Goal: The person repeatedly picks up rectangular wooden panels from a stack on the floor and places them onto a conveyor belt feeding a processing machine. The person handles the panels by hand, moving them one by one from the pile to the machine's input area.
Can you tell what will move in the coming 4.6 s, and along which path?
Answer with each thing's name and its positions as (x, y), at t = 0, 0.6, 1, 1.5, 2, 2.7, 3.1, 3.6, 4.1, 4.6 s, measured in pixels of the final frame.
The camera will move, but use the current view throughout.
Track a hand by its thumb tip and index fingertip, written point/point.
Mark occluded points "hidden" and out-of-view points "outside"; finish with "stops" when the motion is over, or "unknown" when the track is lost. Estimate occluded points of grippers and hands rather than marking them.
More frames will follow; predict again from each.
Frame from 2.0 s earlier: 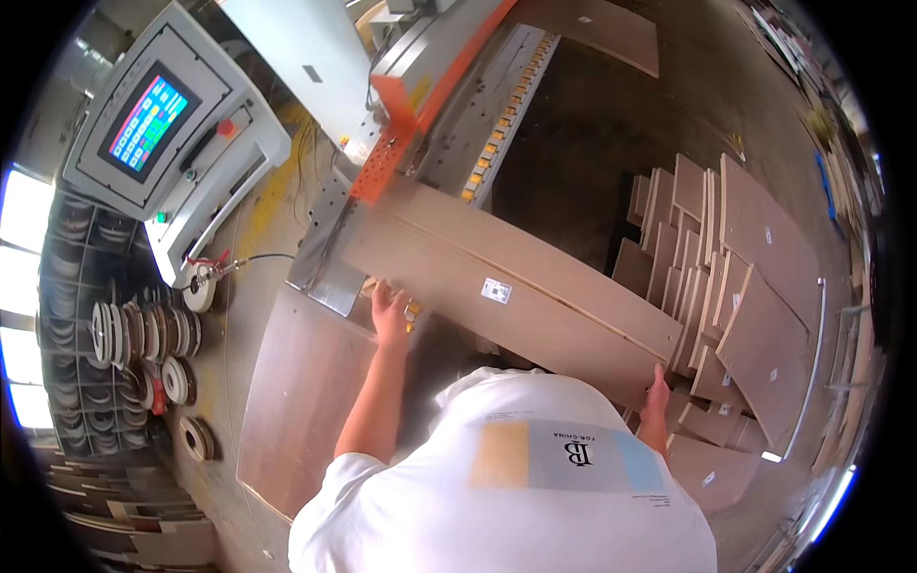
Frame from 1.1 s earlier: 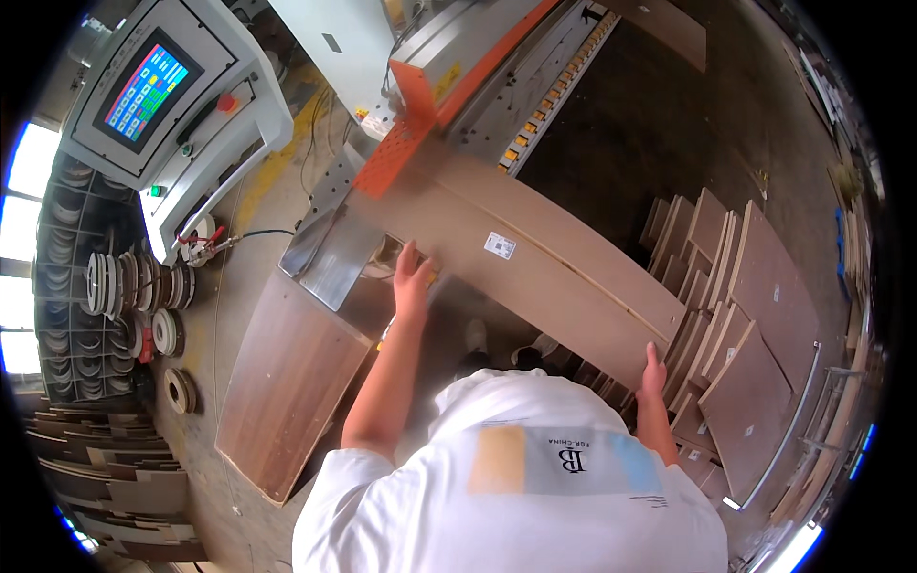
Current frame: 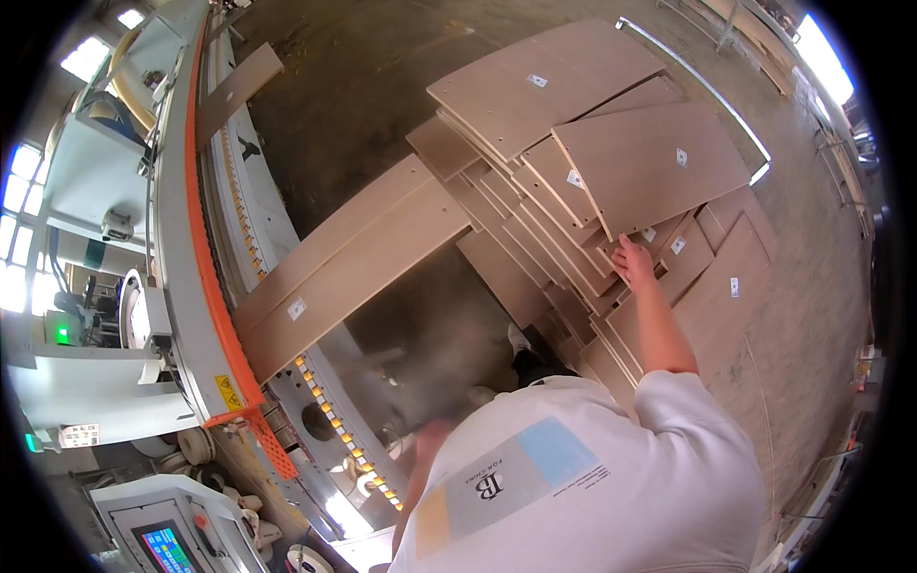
large wide brown panel: (652, 165) (635, 193) (586, 238) (529, 281) (460, 344) (416, 407) (413, 408) (420, 394) (366, 447) (361, 414)
left hand: (445, 430)/(447, 423) (456, 404)/(461, 400) (486, 325)/(496, 324) (409, 377)/(416, 376) (366, 429)/(376, 434) (322, 440)/(298, 438) (328, 450)/(311, 445) (391, 512)/(383, 510) (395, 495)/(378, 492) (373, 474)/(357, 467)
right hand: (622, 235)/(619, 242) (591, 273)/(598, 277) (525, 362)/(527, 355) (665, 241)/(676, 242) (625, 247)/(626, 259) (561, 302)/(570, 307) (563, 304)/(568, 310) (546, 317)/(546, 324) (516, 379)/(531, 367) (496, 348)/(510, 333)

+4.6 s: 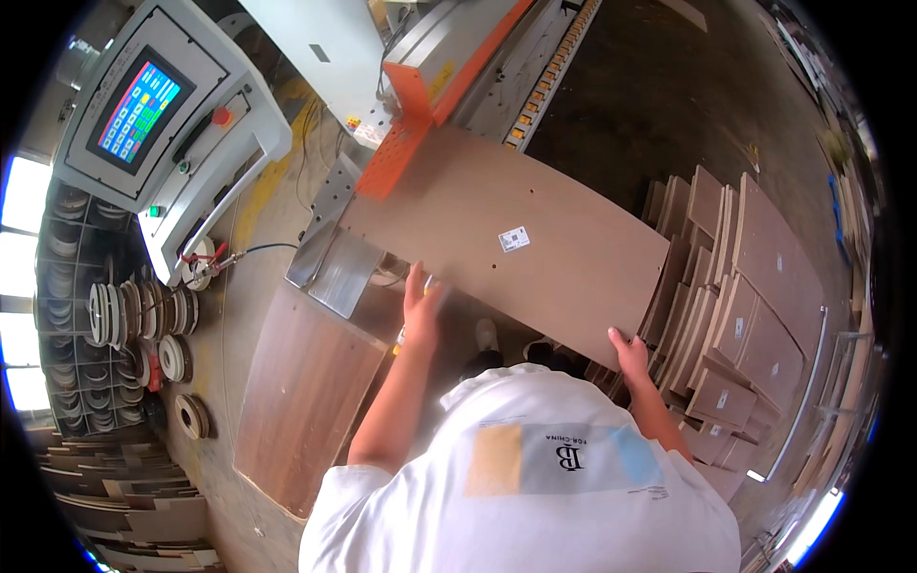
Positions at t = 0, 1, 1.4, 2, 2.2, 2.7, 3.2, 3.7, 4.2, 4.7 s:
large wide brown panel: (504, 241) (662, 84) stops
small square brown panel: (734, 322) (736, 318) (729, 324) (710, 285) (691, 269) (633, 283) (480, 241) (409, 215) (457, 162) (583, 1)
left hand: (437, 286)/(421, 263) (439, 296)/(417, 273) (453, 300)/(435, 277) (644, 302)/(642, 284) (660, 302)/(657, 291) (579, 300)/(567, 294) (453, 266)/(459, 270) (395, 232)/(404, 228) (429, 173)/(434, 168) (491, 169)/(496, 176)
right hand: (613, 331)/(620, 335) (710, 350)/(698, 356) (694, 348)/(684, 356) (667, 329)/(663, 324) (633, 332)/(626, 326) (645, 276)/(667, 239) (621, 318)/(628, 300) (618, 341)/(623, 330) (609, 381)/(613, 372) (668, 391)/(663, 389)

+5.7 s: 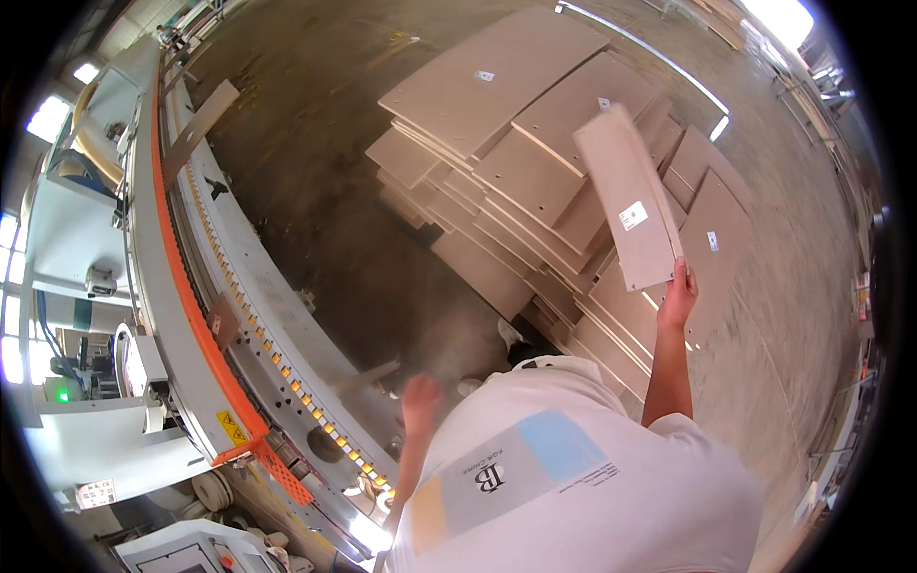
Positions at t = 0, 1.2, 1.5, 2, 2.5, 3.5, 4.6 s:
short narrow brown panel: (628, 198) (366, 421) (357, 458) (354, 491) (341, 476) (212, 290) (212, 290)
left hand: (431, 382)/(431, 377) (378, 432)/(378, 434) (363, 462)/(369, 458) (370, 490)/(377, 484) (358, 482)/(364, 476) (304, 411)/(300, 413) (468, 358)/(458, 345)
right hand: (682, 259)/(677, 259) (473, 321)/(464, 307) (473, 337)/(465, 326) (482, 337)/(474, 328) (498, 336)/(492, 326) (581, 300)/(583, 287) (646, 238)/(661, 209)

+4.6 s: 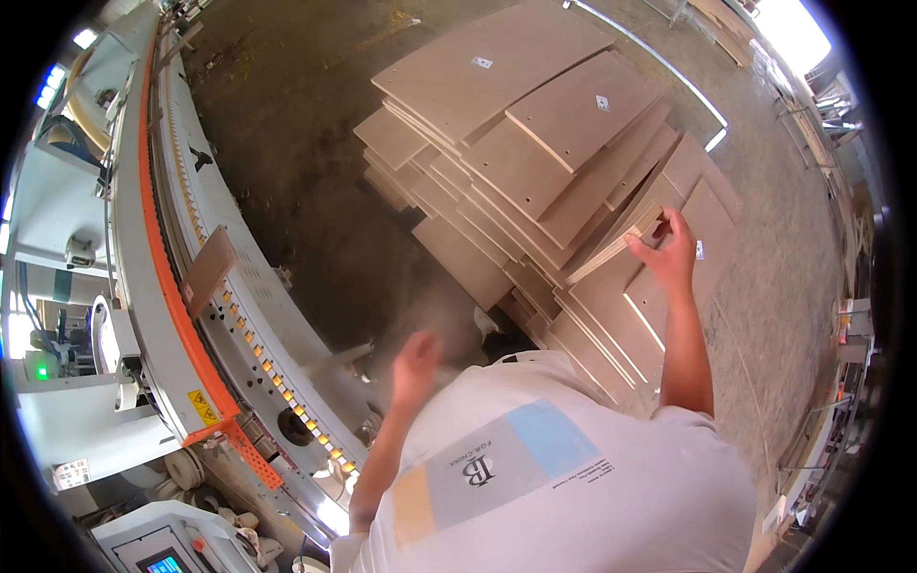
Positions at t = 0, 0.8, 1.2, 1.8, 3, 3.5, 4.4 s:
L-shaped notched brown panel: (628, 233) (390, 365) (350, 412) (309, 427) (261, 370) (232, 331) (232, 331)
left hand: (441, 348)/(433, 334) (404, 392)/(393, 387) (355, 429)/(358, 426) (332, 442)/(322, 457) (268, 396)/(266, 411) (291, 383)/(286, 381) (346, 433)/(334, 436)
right hand: (632, 241)/(651, 213) (376, 325)/(354, 305) (397, 364)/(397, 346) (326, 386)/(330, 384) (268, 327)/(271, 326) (348, 282)/(351, 282) (519, 337)/(524, 337)

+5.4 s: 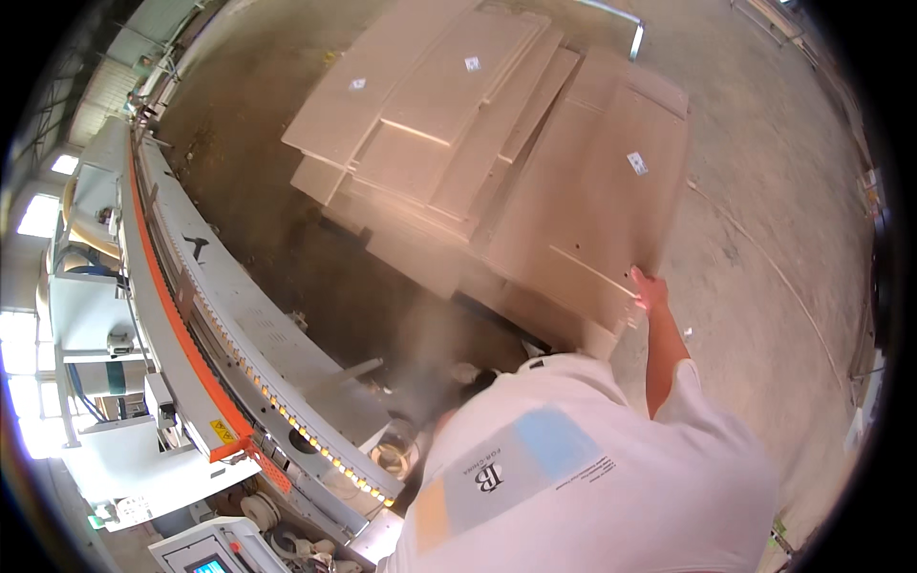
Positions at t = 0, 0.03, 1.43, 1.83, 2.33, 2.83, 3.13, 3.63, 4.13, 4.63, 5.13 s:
medium rectangular brown panel: (623, 193) (624, 192) (489, 334) (399, 394) (352, 432) (348, 442) (355, 428) (346, 439) (318, 459) (281, 427) (169, 255)
left hand: (463, 412)/(457, 404) (463, 414)/(457, 406) (418, 415)/(429, 411) (382, 461)/(383, 460) (332, 514)/(321, 518) (244, 568)/outside (238, 565)/(232, 570) (309, 530)/(300, 532) (357, 484)/(350, 483) (316, 457)/(313, 453) (367, 459)/(361, 457)
right hand: (633, 268)/(637, 279) (635, 267)/(637, 278) (599, 227)/(610, 231) (503, 268)/(507, 278) (392, 347)/(399, 348) (394, 375)/(401, 367) (413, 365)/(421, 353) (404, 384)/(411, 374) (397, 381)/(402, 367) (344, 352)/(349, 342) (380, 346)/(386, 340)

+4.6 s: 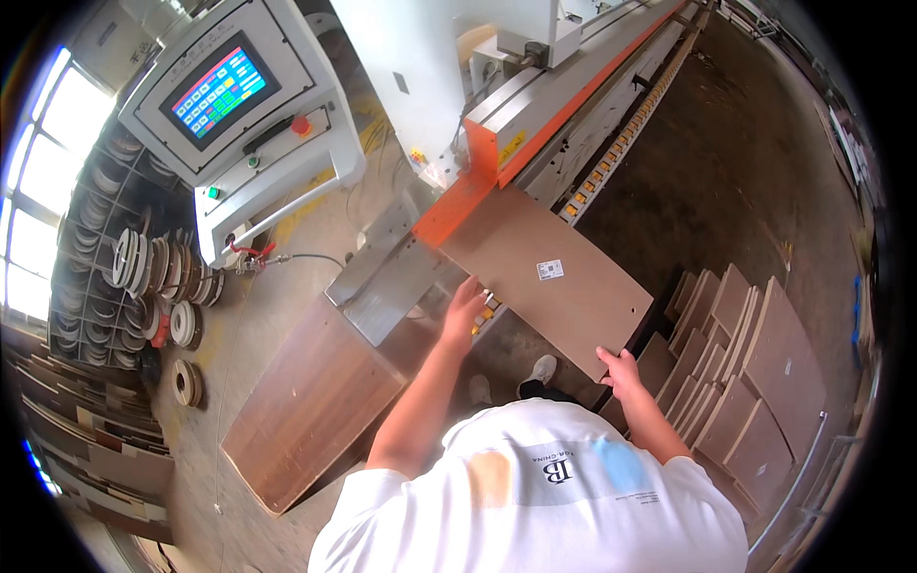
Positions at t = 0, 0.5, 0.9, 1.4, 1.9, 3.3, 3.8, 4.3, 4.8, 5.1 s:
medium rectangular brown panel: (537, 268) (704, 91) stops
medium rectangular brown panel: (754, 458) (754, 458) (754, 458) (754, 458) (754, 458) (686, 428) (626, 400) (585, 346) (518, 304) (515, 295)
left hand: (483, 297)/(478, 278) (459, 335)/(456, 319) (460, 324)/(459, 324) (470, 332)/(471, 322) (471, 346)/(459, 342) (626, 397)/(619, 403) (569, 373)/(561, 372) (478, 328)/(486, 326) (464, 333)/(450, 313) (472, 331)/(461, 310)
right hand: (601, 349)/(604, 348) (593, 380)/(593, 378) (535, 475)/(536, 474) (563, 473)/(559, 469) (682, 461)/(673, 462) (630, 445)/(624, 446) (700, 462)/(686, 472) (671, 414)/(655, 415) (582, 390)/(582, 390) (575, 386)/(580, 381)

